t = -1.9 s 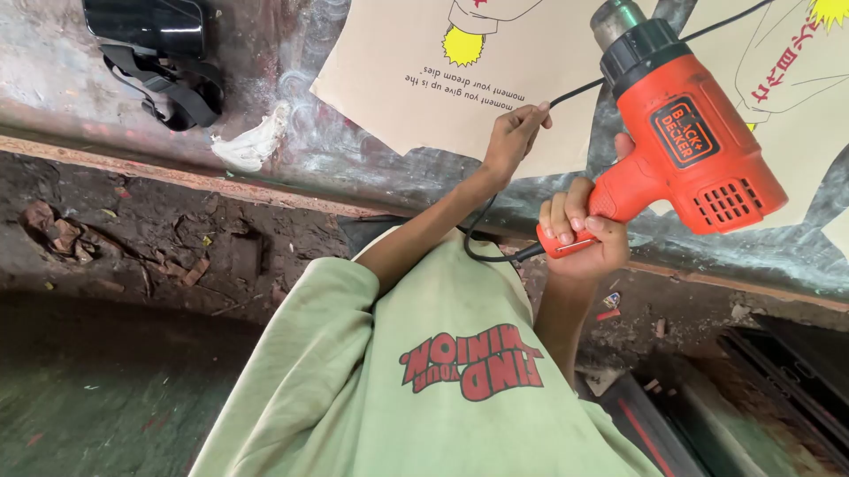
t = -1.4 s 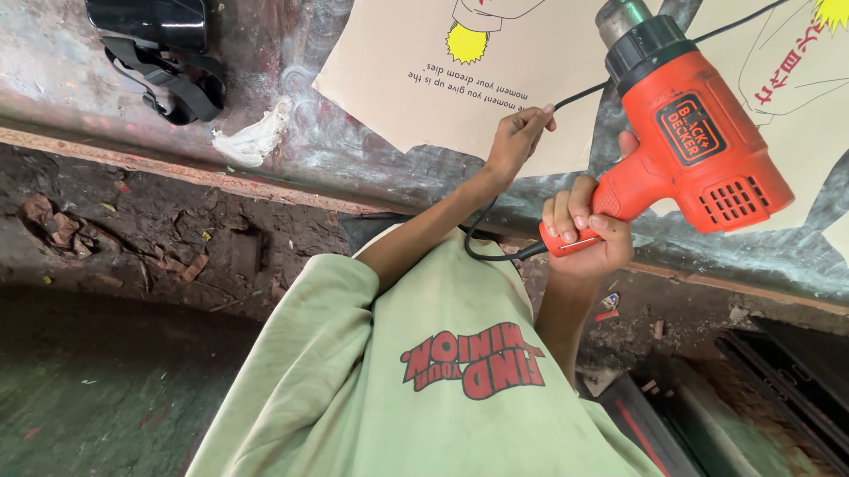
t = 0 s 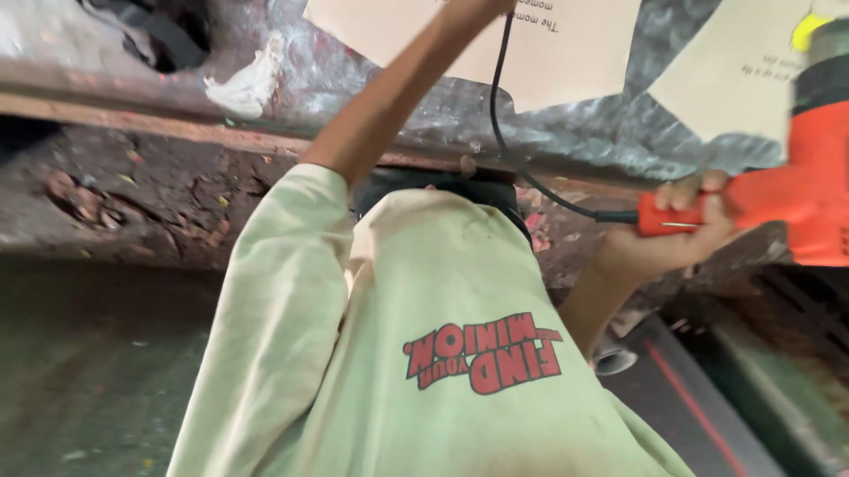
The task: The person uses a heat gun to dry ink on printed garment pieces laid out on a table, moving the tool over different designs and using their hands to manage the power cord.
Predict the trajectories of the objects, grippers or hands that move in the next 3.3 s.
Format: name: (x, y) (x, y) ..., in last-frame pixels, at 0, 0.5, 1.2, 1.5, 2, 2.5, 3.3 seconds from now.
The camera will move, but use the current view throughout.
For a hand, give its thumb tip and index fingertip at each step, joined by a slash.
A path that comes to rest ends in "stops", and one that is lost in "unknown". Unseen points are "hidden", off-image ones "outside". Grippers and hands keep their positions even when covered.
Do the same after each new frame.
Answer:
orange heat gun: (812, 186) (618, 88) (557, 35) (602, 61) (571, 17) (582, 6) outside
black power cord: (540, 116) (472, 171) (560, 163) (552, 143) (553, 144) (547, 126) (535, 115)
right hand: (714, 205)/(744, 182) (552, 118)/(592, 88) (513, 104)/(542, 59) (537, 114)/(574, 88) (534, 68)/(572, 22) (560, 27)/outside outside

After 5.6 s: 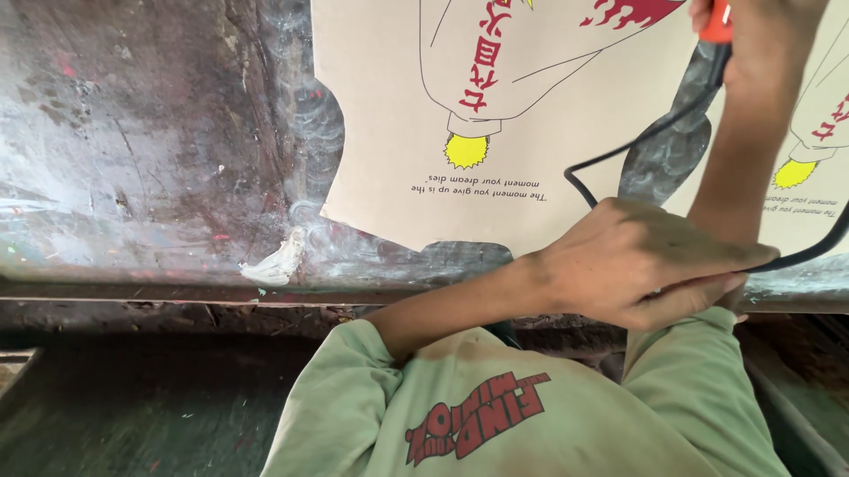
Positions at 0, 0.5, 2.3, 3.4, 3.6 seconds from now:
orange heat gun: (718, 23) (739, 23) hidden (533, 120) (478, 169)
black power cord: (586, 196) (589, 194) (499, 205) (660, 270) (637, 261)
left hand: (714, 285)/(764, 255) (717, 286)/(762, 257) (627, 282)/(668, 242) (610, 291)/(637, 258) (598, 282)/(624, 248)
right hand: outside (749, 5)/outside unknown

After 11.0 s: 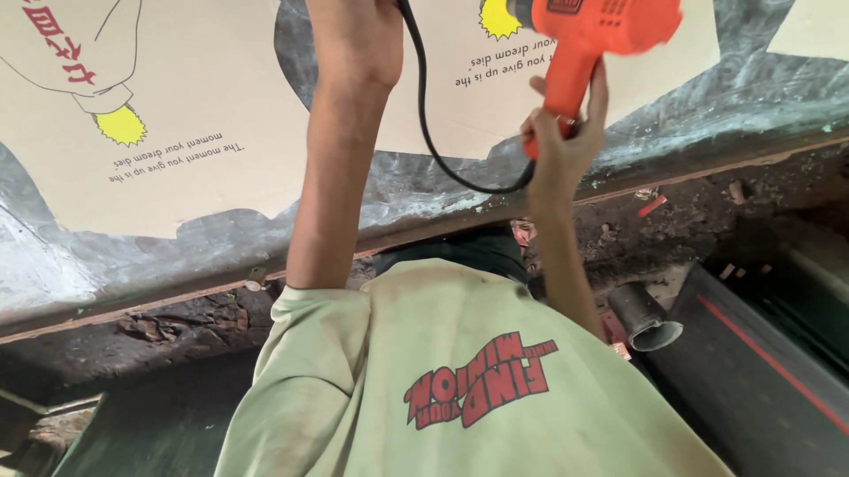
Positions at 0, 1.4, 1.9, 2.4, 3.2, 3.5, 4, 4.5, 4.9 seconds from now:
orange heat gun: (590, 29) hidden hidden outside outside outside outside outside outside

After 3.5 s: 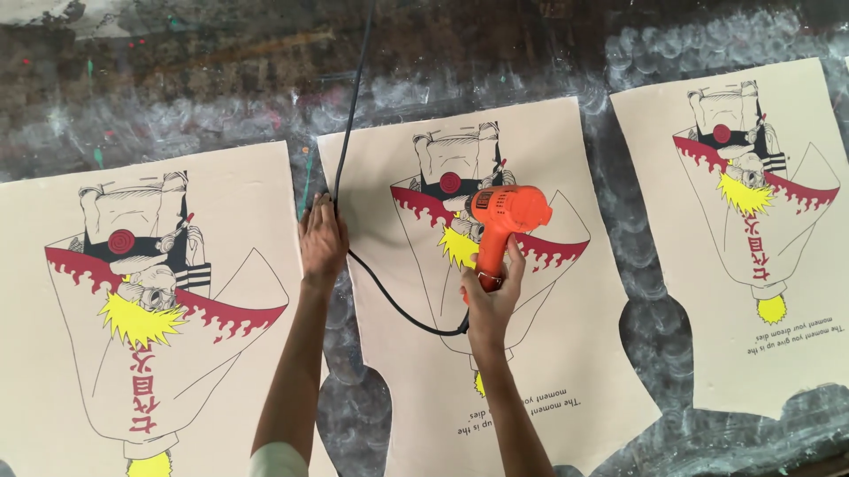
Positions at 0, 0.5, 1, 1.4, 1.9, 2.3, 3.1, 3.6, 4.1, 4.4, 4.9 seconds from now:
orange heat gun: (504, 216) (499, 235) (508, 254) (533, 240) (509, 190) (468, 112) (434, 66) (498, 73) (476, 76) (504, 80) (515, 229)
black power cord: (349, 252) (347, 255) (342, 253) (350, 252) (354, 240) (320, 216) (318, 219) (314, 217) (312, 221) (316, 224) (327, 244)
left hand: (338, 212)/(330, 198) (334, 212)/(324, 196) (331, 212)/(323, 195) (334, 216)/(321, 196) (332, 213)/(310, 196) (325, 220)/(310, 206) (319, 218)/(310, 206) (318, 218)/(307, 206) (320, 221)/(308, 210) (320, 225)/(308, 212) (325, 238)/(312, 224)
right hand: (466, 269)/(506, 234) (464, 288)/(500, 254) (469, 302)/(510, 272) (487, 286)/(533, 260) (476, 248)/(509, 211) (446, 176)/(473, 132) (438, 117)/(447, 75) (481, 117)/(508, 82) (463, 84)/(488, 52) (481, 133)/(511, 95) (468, 262)/(515, 248)

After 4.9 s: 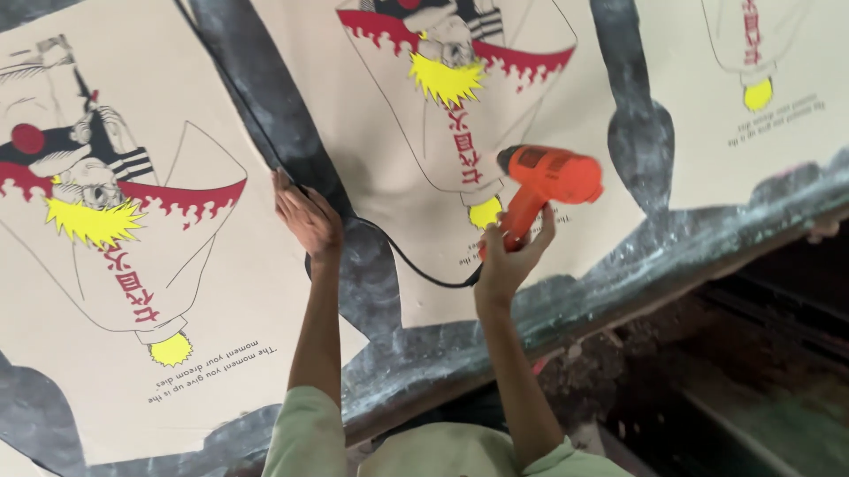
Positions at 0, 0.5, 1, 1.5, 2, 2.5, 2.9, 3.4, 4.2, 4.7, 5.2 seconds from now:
orange heat gun: (547, 182) (529, 299) (622, 268) (537, 277) (609, 202) (482, 68) outside outside (596, 154) (591, 230) (661, 183)
black power cord: (312, 195) (334, 228) (371, 245) (412, 287) (433, 270) (411, 233) (408, 224) (397, 219) (463, 239) (479, 256) (435, 268)
left hand: (308, 188)/(285, 171) (310, 206)/(288, 187) (350, 219)/(326, 196) (393, 261)/(369, 242) (411, 249)/(390, 230) (414, 235)/(401, 225) (417, 233)/(401, 223) (408, 234)/(398, 228) (467, 244)/(458, 232) (482, 258)/(479, 263) (439, 263)/(439, 253)
right hand: (493, 224)/(544, 200) (471, 329)/(519, 314) (558, 294)/(610, 285) (521, 337)/(545, 296) (577, 268)/(609, 226) (500, 151)/(504, 89) outside (544, 56)/outside (587, 219)/(603, 170) (605, 286)/(609, 239) (638, 241)/(666, 193)

